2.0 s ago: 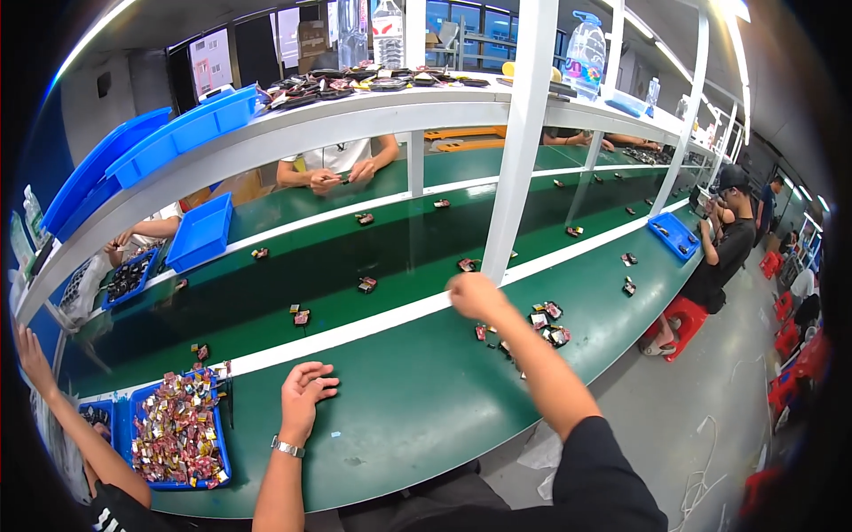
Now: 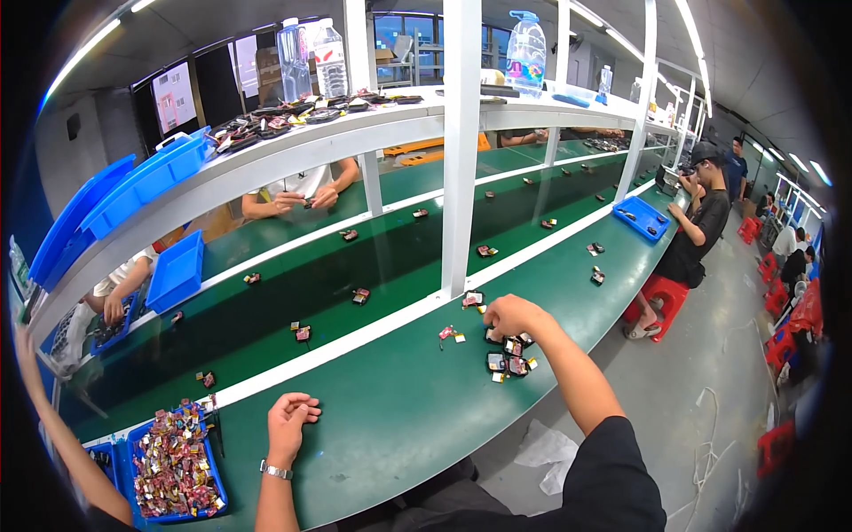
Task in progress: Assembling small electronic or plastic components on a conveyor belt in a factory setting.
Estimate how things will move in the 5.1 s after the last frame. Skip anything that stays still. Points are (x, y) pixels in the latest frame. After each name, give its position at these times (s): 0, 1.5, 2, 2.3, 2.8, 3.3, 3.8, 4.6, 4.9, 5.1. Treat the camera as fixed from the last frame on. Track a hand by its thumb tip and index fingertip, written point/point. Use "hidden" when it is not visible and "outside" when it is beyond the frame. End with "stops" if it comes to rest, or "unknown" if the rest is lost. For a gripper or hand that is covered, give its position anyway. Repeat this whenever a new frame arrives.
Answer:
small black casing with circuit board and battery: (495, 332) (447, 395) (446, 386) stops
small black casing with circuit board and battery: hidden (503, 323) (503, 323) (506, 319) (464, 317) (347, 400) (318, 409) (322, 417) (328, 426) (344, 463)
small black casing with circuit board and battery: (302, 332) (302, 332) (302, 332) (302, 332) (302, 332) (302, 332) (302, 332) (302, 332) (318, 302) (253, 341)
left hand: (304, 405)/(307, 398) (305, 406)/(309, 400) (305, 405)/(309, 400) (306, 405)/(310, 400) (306, 405)/(310, 399) (312, 405)/(313, 394) (313, 415)/(314, 394) (314, 415)/(319, 409) (321, 421)/(327, 411) (326, 425)/(328, 419)
right hand: (493, 333)/(489, 318) (446, 385)/(446, 368) (510, 317)/(504, 303) (504, 314)/(505, 306) (462, 311)/(458, 307) (348, 393)/(347, 380) (422, 386)/(418, 377) (381, 314)/(382, 293) (375, 314)/(374, 286) (352, 345)/(338, 312)

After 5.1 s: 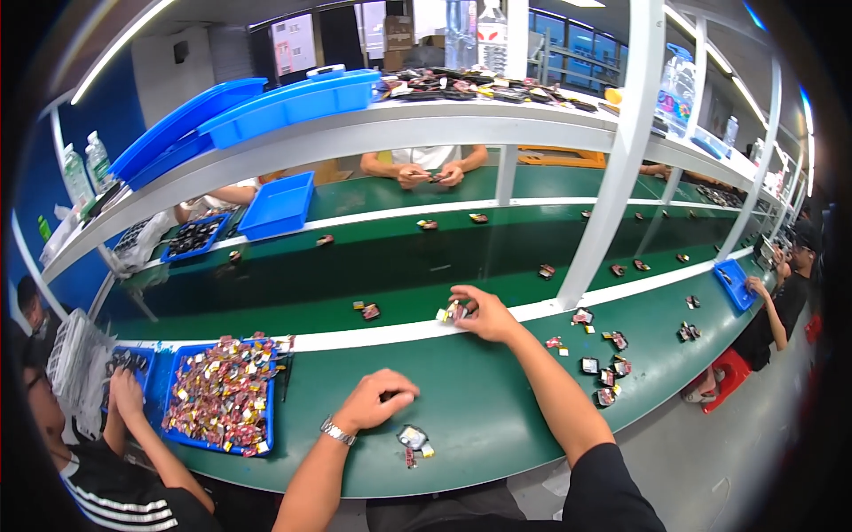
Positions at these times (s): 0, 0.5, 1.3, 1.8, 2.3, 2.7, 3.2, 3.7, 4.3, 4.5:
small black casing with circuit board and battery: (455, 310) (392, 378) (385, 369) (411, 363) (419, 368) (406, 367) (410, 364) stops
left hand: (411, 398)/(414, 392) (392, 367)/(390, 361) (390, 366)/(393, 349) (397, 379)/(396, 352) (394, 374)/(399, 354) (389, 368)/(394, 353) stops
right hand: (459, 326)/(455, 289) (418, 368)/(403, 337) (407, 371)/(399, 360) (405, 373)/(401, 366) (407, 377)/(404, 370) (402, 375)/(400, 369) (398, 375)/(394, 367) (398, 374)/(392, 364) (400, 366)/(402, 358) (397, 364)/(401, 356)

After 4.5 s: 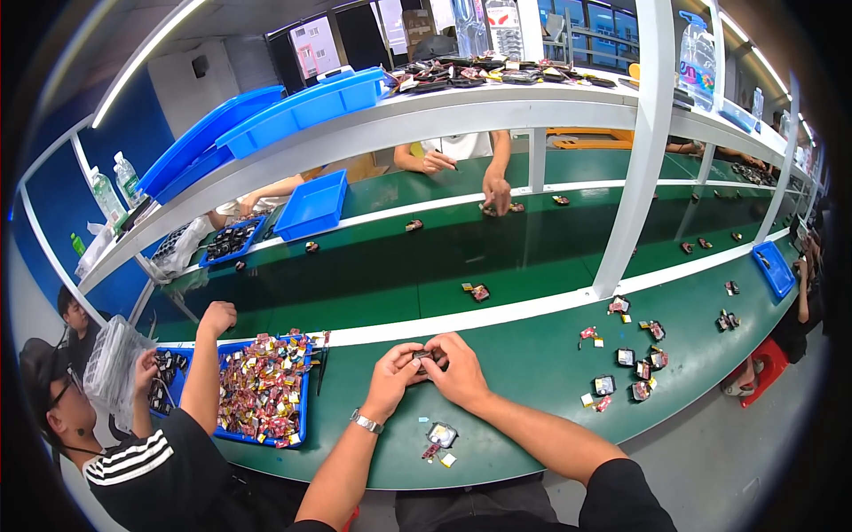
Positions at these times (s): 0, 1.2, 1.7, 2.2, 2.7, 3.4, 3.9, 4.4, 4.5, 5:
small black casing with circuit board and battery: (430, 358) (428, 358) (422, 359) (420, 357) (411, 348) (533, 276) (520, 274) (440, 345) stops
left hand: (416, 360)/(420, 347) (418, 361)/(420, 345) (418, 360)/(423, 345) (419, 359)/(421, 345) (406, 346)/(408, 331) (415, 330)/(418, 324) (410, 332)/(414, 327) (429, 344)/(435, 335) stops
right hand: (426, 359)/(430, 350) (428, 361)/(427, 352) (427, 362)/(427, 354) (428, 364)/(426, 358) (413, 363)/(411, 346) (526, 286)/(541, 276) (519, 284)/(522, 262) (449, 349)/(437, 333) (448, 352)/(437, 343) (448, 360)/(444, 355)

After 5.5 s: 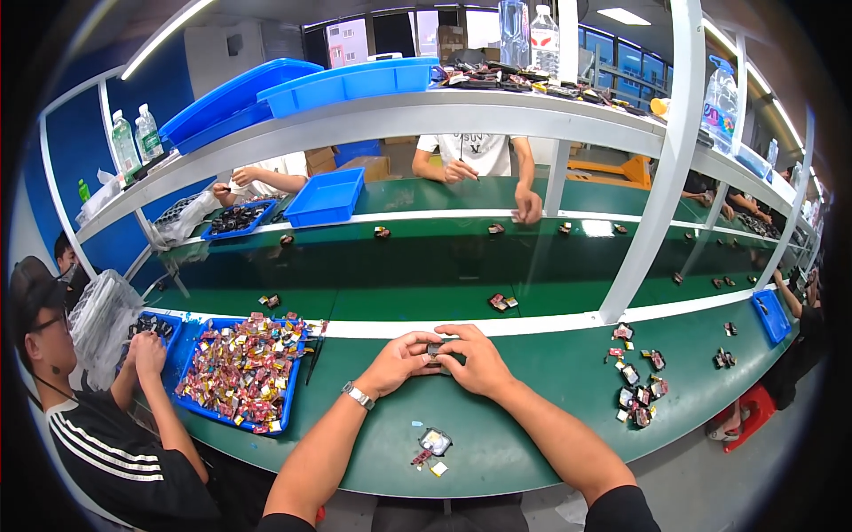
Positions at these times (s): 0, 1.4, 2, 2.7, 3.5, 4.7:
small black casing with circuit board and battery: (434, 442) (434, 442) (434, 442) (434, 442) (434, 442) (448, 374)
small black casing with circuit board and battery: (438, 352) (437, 356) (437, 349) (432, 348) (453, 308) (523, 294)
left hand: (430, 359)/(439, 340) (425, 350)/(435, 340) (425, 347)/(432, 335) (425, 346)/(432, 334) (407, 333)/(408, 319) (431, 355)/(438, 348)
right hand: (443, 358)/(441, 354) (433, 360)/(431, 350) (432, 358)/(427, 347) (435, 351)/(435, 343) (449, 304)/(452, 300) (458, 366)/(453, 354)

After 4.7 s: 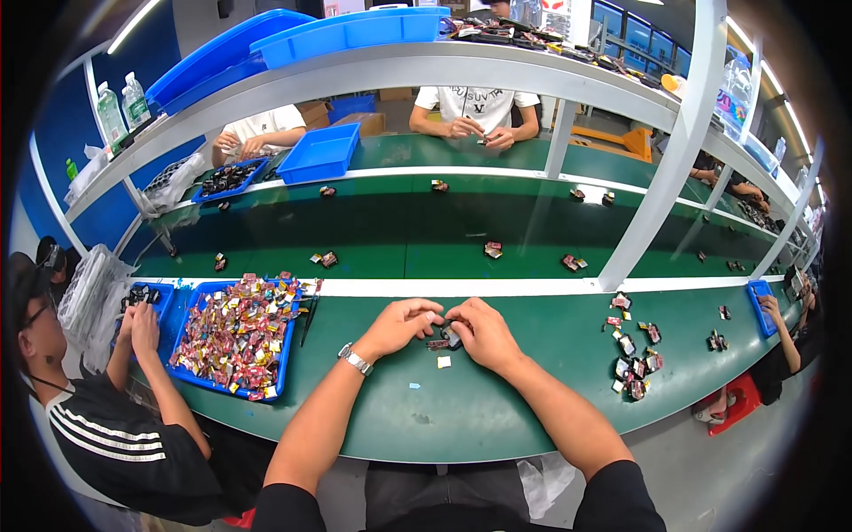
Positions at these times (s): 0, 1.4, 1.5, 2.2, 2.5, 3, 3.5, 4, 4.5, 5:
small black casing with circuit board and battery: (447, 334) (444, 321) (444, 321) (441, 327) (444, 314) stops
left hand: (429, 314)/(436, 306) (437, 318)/(447, 303) (437, 319)/(447, 305) (439, 319)/(447, 308) (438, 312)/(450, 298) (436, 314)/(450, 300) (436, 315)/(448, 303) (435, 314)/(444, 303) (439, 310)/(448, 298) (442, 309)/(451, 296)

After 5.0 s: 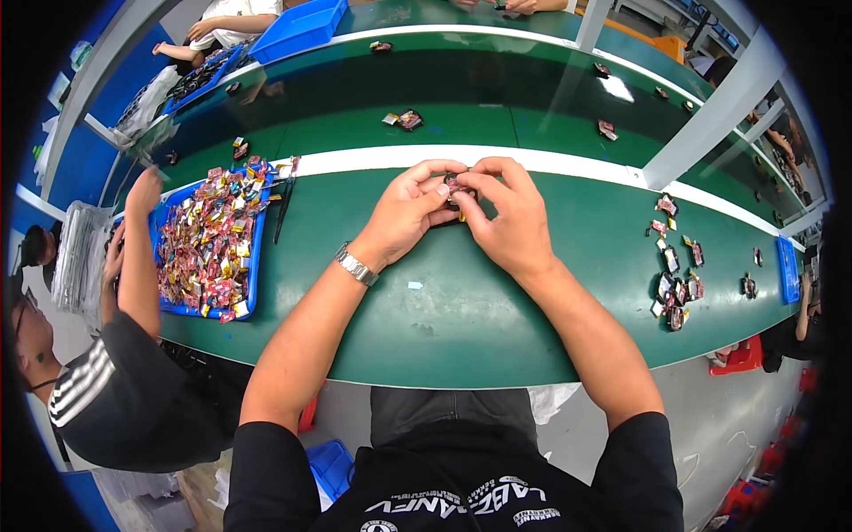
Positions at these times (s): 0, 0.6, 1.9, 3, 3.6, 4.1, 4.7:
small black casing with circuit board and battery: (455, 192) (468, 198) (506, 124) (528, 130) stops
small black casing with circuit board and battery: (409, 120) (409, 120) (409, 120) (421, 185) (428, 184) (436, 185) (437, 178)
left hand: (450, 185)/(462, 168) (450, 186)/(460, 175) (430, 177)/(441, 168) (429, 170)/(441, 162) (437, 185)/(446, 163) (433, 183)/(443, 165) (431, 179)/(438, 163)
right hand: (466, 195)/(467, 182) (463, 195)/(464, 179) (511, 118)/(523, 110) (447, 195)/(439, 175) (453, 191)/(450, 185) (448, 193)/(447, 187) (444, 191)/(438, 182)

